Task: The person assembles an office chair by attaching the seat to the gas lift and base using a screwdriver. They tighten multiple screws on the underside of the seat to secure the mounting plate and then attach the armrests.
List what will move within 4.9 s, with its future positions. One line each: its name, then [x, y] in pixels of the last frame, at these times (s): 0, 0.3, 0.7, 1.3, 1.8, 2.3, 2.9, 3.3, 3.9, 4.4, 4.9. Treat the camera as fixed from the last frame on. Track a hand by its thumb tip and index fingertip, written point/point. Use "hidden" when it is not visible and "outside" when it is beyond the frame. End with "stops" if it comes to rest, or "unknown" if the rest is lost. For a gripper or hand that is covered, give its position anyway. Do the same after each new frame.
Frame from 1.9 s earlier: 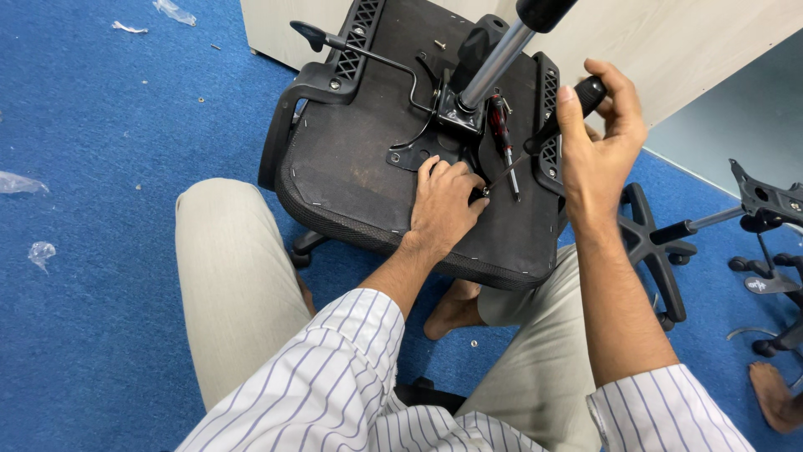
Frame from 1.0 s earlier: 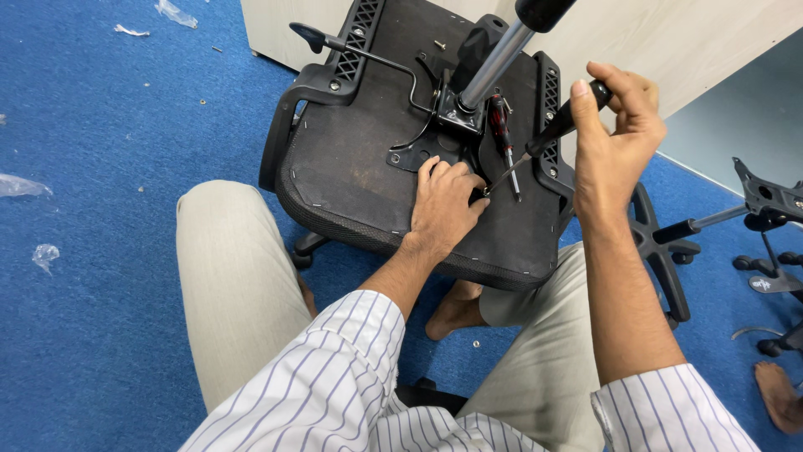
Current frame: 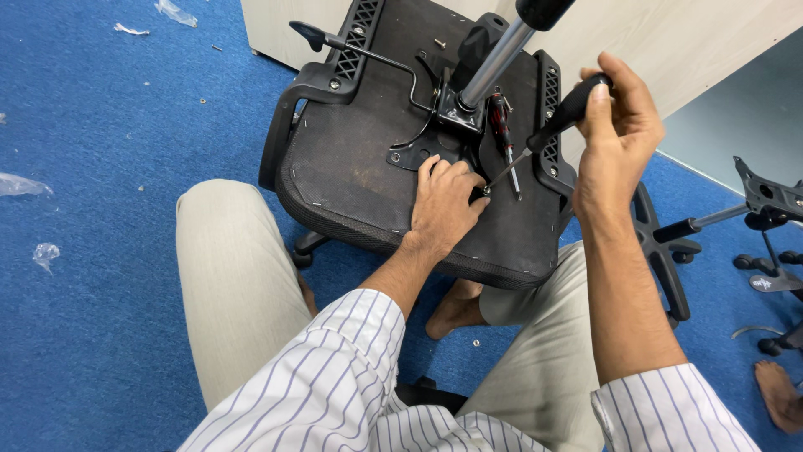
right hand: [598, 88]/[605, 57] [586, 86]/[600, 63] [588, 81]/[599, 63] [615, 99]/[614, 60] [575, 98]/[601, 62] [594, 95]/[613, 69] [591, 104]/[609, 78] [587, 104]/[606, 78] [609, 98]/[602, 76] [581, 90]/[590, 65] [578, 97]/[594, 76]

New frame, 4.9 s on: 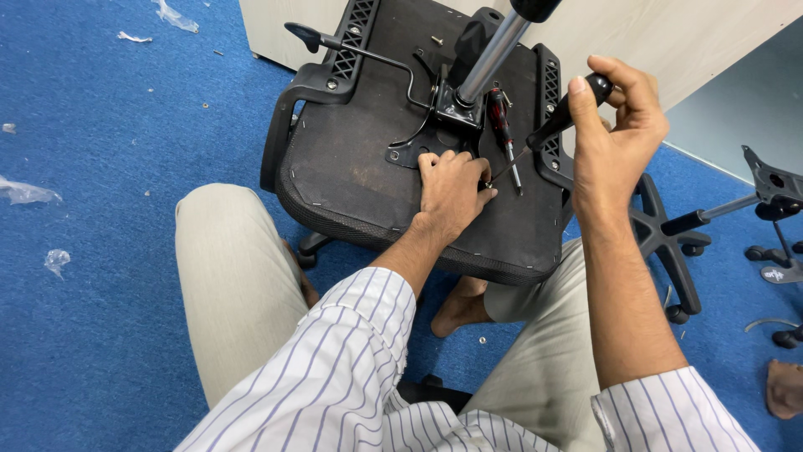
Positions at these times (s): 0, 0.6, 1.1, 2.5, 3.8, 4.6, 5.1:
black-handled screwdriver: [558, 117] [560, 116] [561, 119] [557, 115] [553, 180] [556, 281] [516, 287]
silver screw: [487, 185] [486, 185] [487, 186] [488, 185] [451, 196] stops
left hand: [495, 195]/[484, 180] [495, 195]/[484, 179] [496, 195]/[485, 181] [498, 194]/[485, 179] [468, 203]/[450, 196] [454, 158]/[435, 162] [437, 193]/[435, 175]
right hand: [577, 86]/[592, 64] [603, 100]/[601, 65] [589, 81]/[588, 57] [569, 83]/[585, 60] [612, 153]/[619, 147] [602, 232]/[591, 236] [513, 223]/[516, 218]

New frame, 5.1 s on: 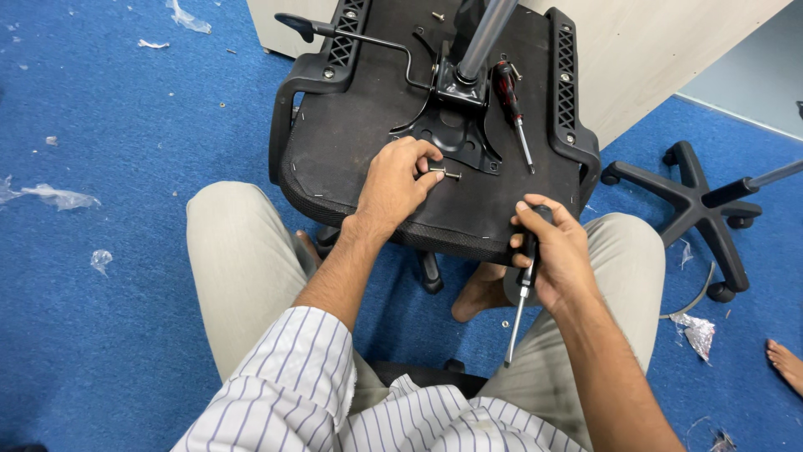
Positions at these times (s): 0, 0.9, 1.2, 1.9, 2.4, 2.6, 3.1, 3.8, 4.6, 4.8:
black-handled screwdriver: [528, 272] [582, 275] [580, 265] [544, 265] [525, 287] [534, 283] [594, 239] [552, 172] [578, 150] [581, 144]
black office chair seat with gas lift: [430, 117] [433, 121] [436, 115] [471, 91] [444, 93] [438, 97] [432, 89] [407, 91] [391, 92] [389, 89]
silver screw: [437, 169] [337, 53] stops
silver armrest screw: hidden hidden hidden [268, 70] [268, 70] [268, 70] [268, 70] [268, 70] [268, 70] [339, 113]
left hand: [441, 178]/[437, 160] [321, 129]/[312, 114] [318, 128]/[295, 122] [427, 188]/[385, 179] [423, 162]/[426, 160] [412, 175]/[404, 174] [330, 120]/[296, 79] [430, 225]/[416, 197] [496, 217]/[493, 199] [503, 213]/[496, 206]
right hand: [522, 205]/[526, 199] [553, 221]/[575, 207] [564, 211]/[585, 200] [538, 205]/[571, 196] [526, 210]/[530, 224] [544, 210]/[545, 219] [616, 171]/[627, 175] [581, 90]/[579, 69] [652, 38]/[614, 77] [665, 50]/[624, 68]

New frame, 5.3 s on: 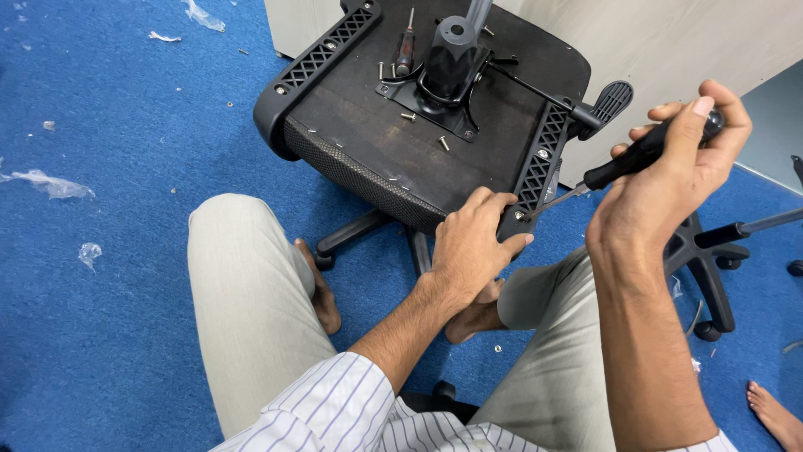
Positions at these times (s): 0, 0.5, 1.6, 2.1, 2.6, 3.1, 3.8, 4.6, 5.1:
black-handled screwdriver: [619, 167] [620, 165] [595, 152] [591, 146] [605, 154] [602, 153] [605, 154] [602, 152] [597, 145]
right hand: [700, 111]/[694, 98] [699, 113]/[697, 102] [649, 96]/[648, 98] [654, 98]/[639, 73] [665, 110]/[672, 80] [638, 100]/[664, 74] [660, 101]/[661, 79] [640, 103]/[645, 80] [642, 98]/[648, 67]

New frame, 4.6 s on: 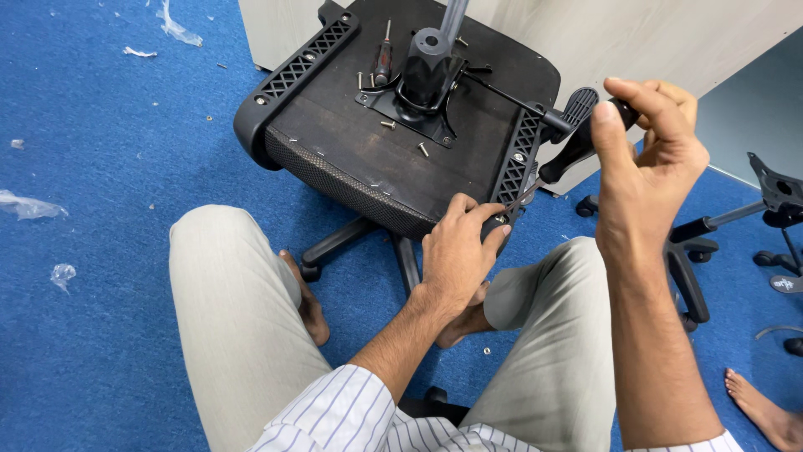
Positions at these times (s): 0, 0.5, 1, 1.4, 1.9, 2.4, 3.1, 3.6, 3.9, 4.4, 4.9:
right hand: [604, 106]/[607, 85] [605, 101]/[609, 72] [628, 104]/[619, 79] [610, 113]/[606, 94] [606, 99]/[620, 72] [612, 111]/[628, 70] [627, 117]/[635, 74] [615, 113]/[626, 84] [629, 111]/[632, 83] [614, 103]/[630, 73] [640, 121]/[645, 81]

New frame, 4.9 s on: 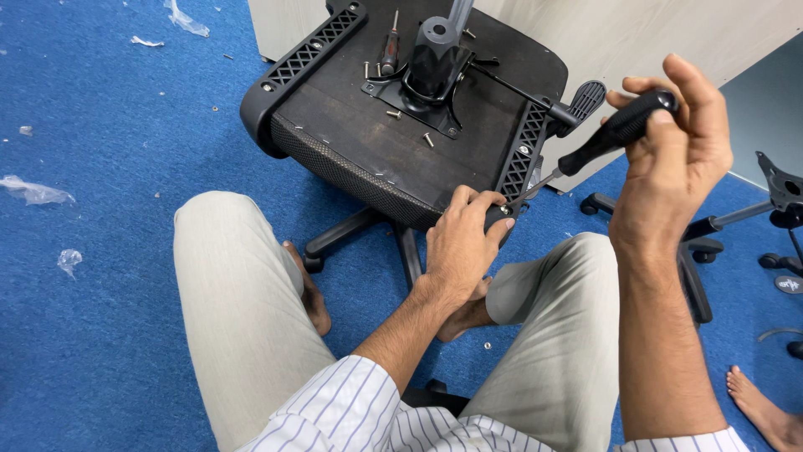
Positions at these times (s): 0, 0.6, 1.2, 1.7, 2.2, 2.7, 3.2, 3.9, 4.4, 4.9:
right hand: [651, 119]/[658, 78] [629, 100]/[642, 78] [646, 108]/[655, 70] [627, 105]/[639, 73] [632, 96]/[644, 64] [651, 113]/[661, 75] [646, 112]/[665, 76] [652, 122]/[678, 93] [647, 121]/[674, 93] [628, 113]/[655, 92]

